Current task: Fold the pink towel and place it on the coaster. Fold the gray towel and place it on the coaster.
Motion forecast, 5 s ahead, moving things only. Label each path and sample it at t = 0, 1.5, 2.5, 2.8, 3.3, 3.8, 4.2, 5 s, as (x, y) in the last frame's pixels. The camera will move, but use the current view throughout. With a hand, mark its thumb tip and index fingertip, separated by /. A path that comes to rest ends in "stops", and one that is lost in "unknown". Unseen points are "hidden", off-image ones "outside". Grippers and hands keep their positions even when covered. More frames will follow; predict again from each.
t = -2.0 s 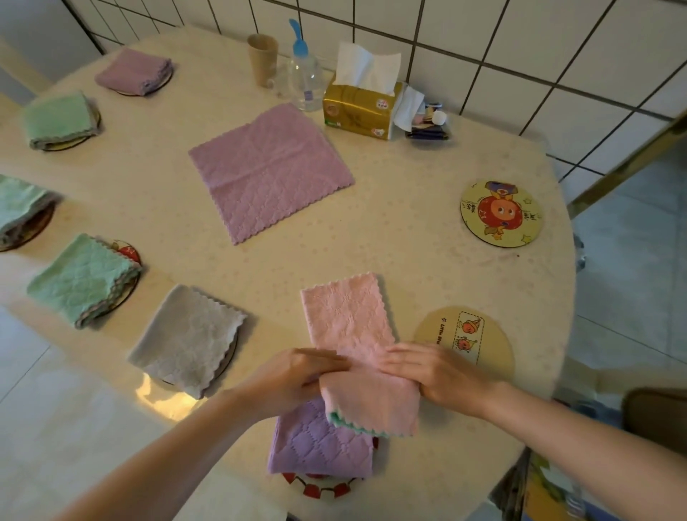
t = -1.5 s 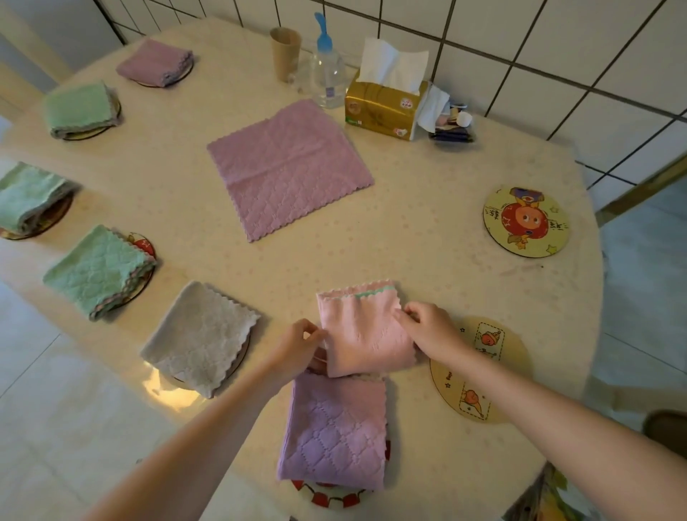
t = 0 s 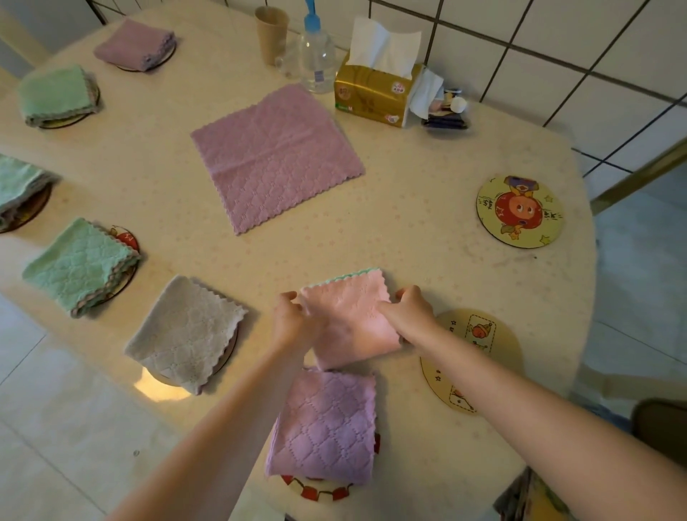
pink towel with green edge: (350, 318) (471, 375) stops
gray and mauve towel: (278, 157) (278, 157) (269, 134) (253, 135) (294, 116) (346, 276) (342, 270) (344, 252)
left hand: (321, 313)/(293, 294) (358, 292)/(350, 276) (242, 178)/(239, 182) (212, 173)/(209, 172) (212, 115)/(215, 116) (270, 330)/(276, 324) (254, 292)/(260, 293) (267, 221)/(266, 235)
right hand: (377, 302)/(391, 303) (456, 275)/(454, 258) (281, 197)/(286, 180) (341, 165)/(334, 167) (409, 81)/(403, 76) (450, 329)/(437, 322) (441, 287)/(438, 289) (412, 212)/(412, 219)

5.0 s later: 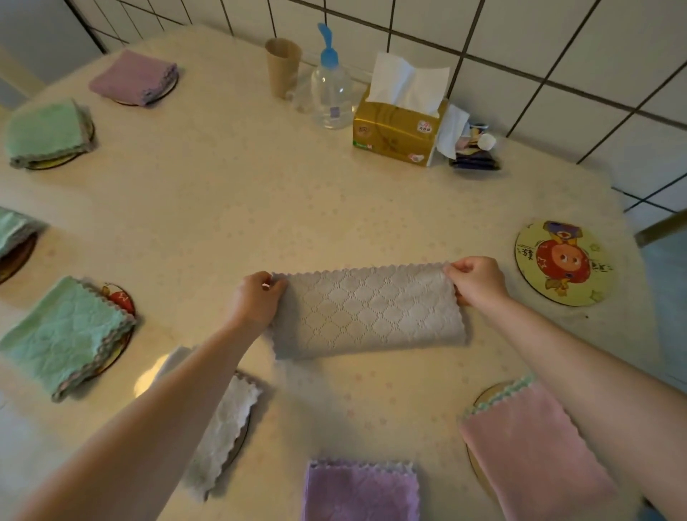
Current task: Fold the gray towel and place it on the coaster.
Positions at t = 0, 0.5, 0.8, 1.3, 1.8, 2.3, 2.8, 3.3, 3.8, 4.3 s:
gray and mauve towel: (368, 309) (364, 313) (366, 316) (367, 324) (395, 384) (378, 386) (371, 332) (362, 331) (358, 330) (395, 347)
left hand: (281, 276)/(280, 290) (357, 380)/(365, 337) (321, 394)/(325, 346) (383, 374)/(392, 320) (372, 428)/(389, 386) (342, 396)/(362, 378) (326, 324)/(336, 341) (333, 340)/(323, 338) (356, 365)/(335, 308) (357, 341)/(341, 332)
right hand: (444, 265)/(445, 273) (422, 347)/(394, 327) (476, 377)/(431, 350) (460, 353)/(444, 350) (476, 389)/(430, 352) (436, 420)/(401, 380) (407, 309)/(423, 336) (398, 302)/(410, 309) (387, 325)/(414, 314) (415, 319)/(413, 321)

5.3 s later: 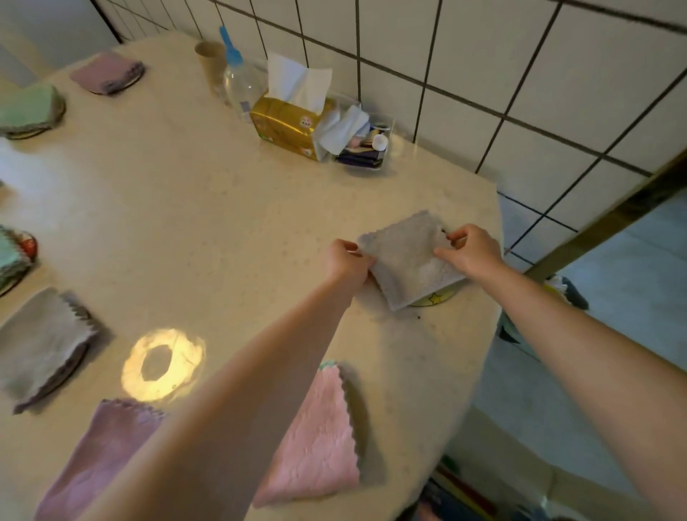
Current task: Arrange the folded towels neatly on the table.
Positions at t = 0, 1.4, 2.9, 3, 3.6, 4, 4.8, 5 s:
pink towel with green edge: (317, 440) (314, 429) (348, 410) stops
gray and mauve towel: (411, 259) (412, 256) (426, 251) stops
purple quilted towel: (99, 457) (99, 457) (99, 457) (99, 457) (136, 465) (139, 469) (159, 472) (139, 476)
gray folded towel: (41, 347) (41, 347) (41, 347) (41, 347) (42, 341) (51, 337) (64, 341) (65, 341)
left hand: (372, 257)/(358, 249) (280, 441)/(275, 440) (91, 454)/(91, 451) (49, 444)/(56, 438) (1, 405)/outside (9, 379)/(2, 385) (1, 385)/outside outside
right hand: (433, 247)/(449, 238) (433, 276)/(447, 264) (236, 429)/(244, 406) (196, 454)/(214, 430) (140, 491)/(171, 483) (142, 495)/(148, 497) (118, 517)/outside (91, 499)/(126, 492)

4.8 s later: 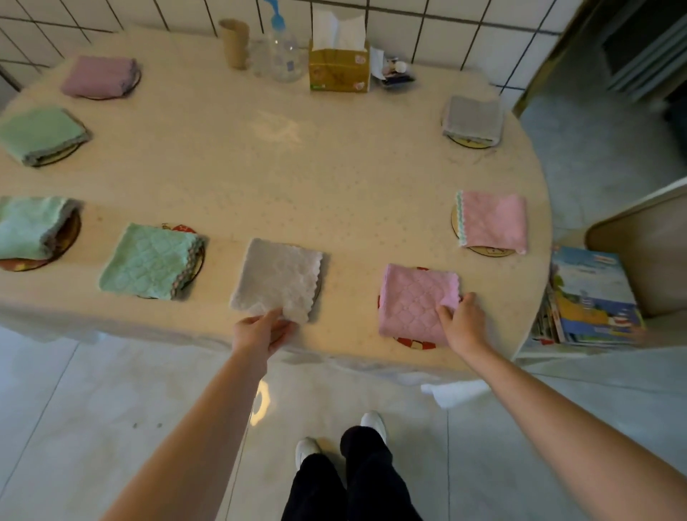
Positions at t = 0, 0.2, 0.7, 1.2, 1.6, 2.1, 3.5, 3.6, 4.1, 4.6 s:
gray folded towel: (278, 279) (278, 280) (295, 281) (295, 281) (295, 281) (295, 281) (295, 281) (295, 281) hidden hidden
green folded towel: (151, 261) (151, 261) (151, 261) (157, 262) (160, 263) (154, 263) (134, 242) stops
green folded towel: (34, 227) (34, 227) (34, 227) (23, 227) (35, 230) (29, 238) (49, 251) stops
mauve folded towel: (100, 77) (100, 77) (100, 77) (100, 77) (100, 77) (100, 77) (100, 77) (100, 77) (100, 74) (121, 85)
left hand: (281, 309)/(280, 317) (259, 317)/(257, 326) (120, 314)/(121, 318) (28, 254)/(25, 256) (37, 233)/(39, 244) (30, 257)/(33, 262) outside/(4, 108) (12, 96)/(21, 97) (69, 85)/(59, 84) (87, 70)/(94, 80)
right hand: (442, 307)/(461, 307) (434, 293)/(450, 277) (257, 263)/(256, 257) (172, 252)/(191, 258) (170, 252)/(198, 256) (174, 255)/(187, 257) (71, 142)/(90, 141) (66, 133)/(90, 133) (62, 126)/(89, 129) (49, 120)/(82, 117)

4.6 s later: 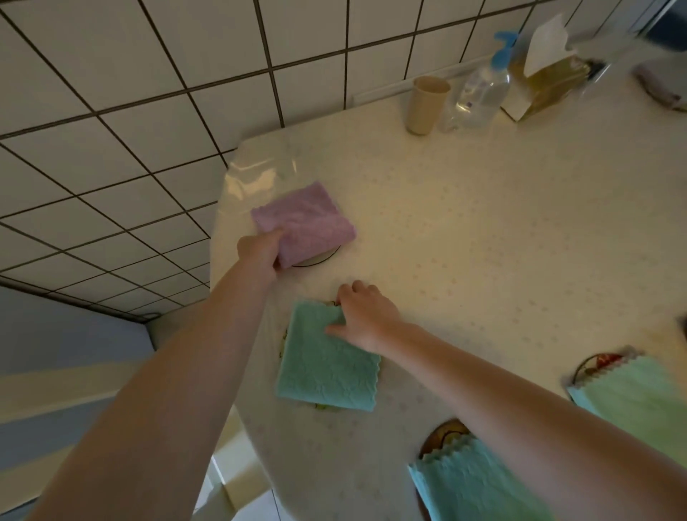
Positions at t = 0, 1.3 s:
left hand: (296, 231)/(280, 237) (269, 243)/(260, 229)
right hand: (325, 326)/(342, 296) (343, 334)/(347, 320)

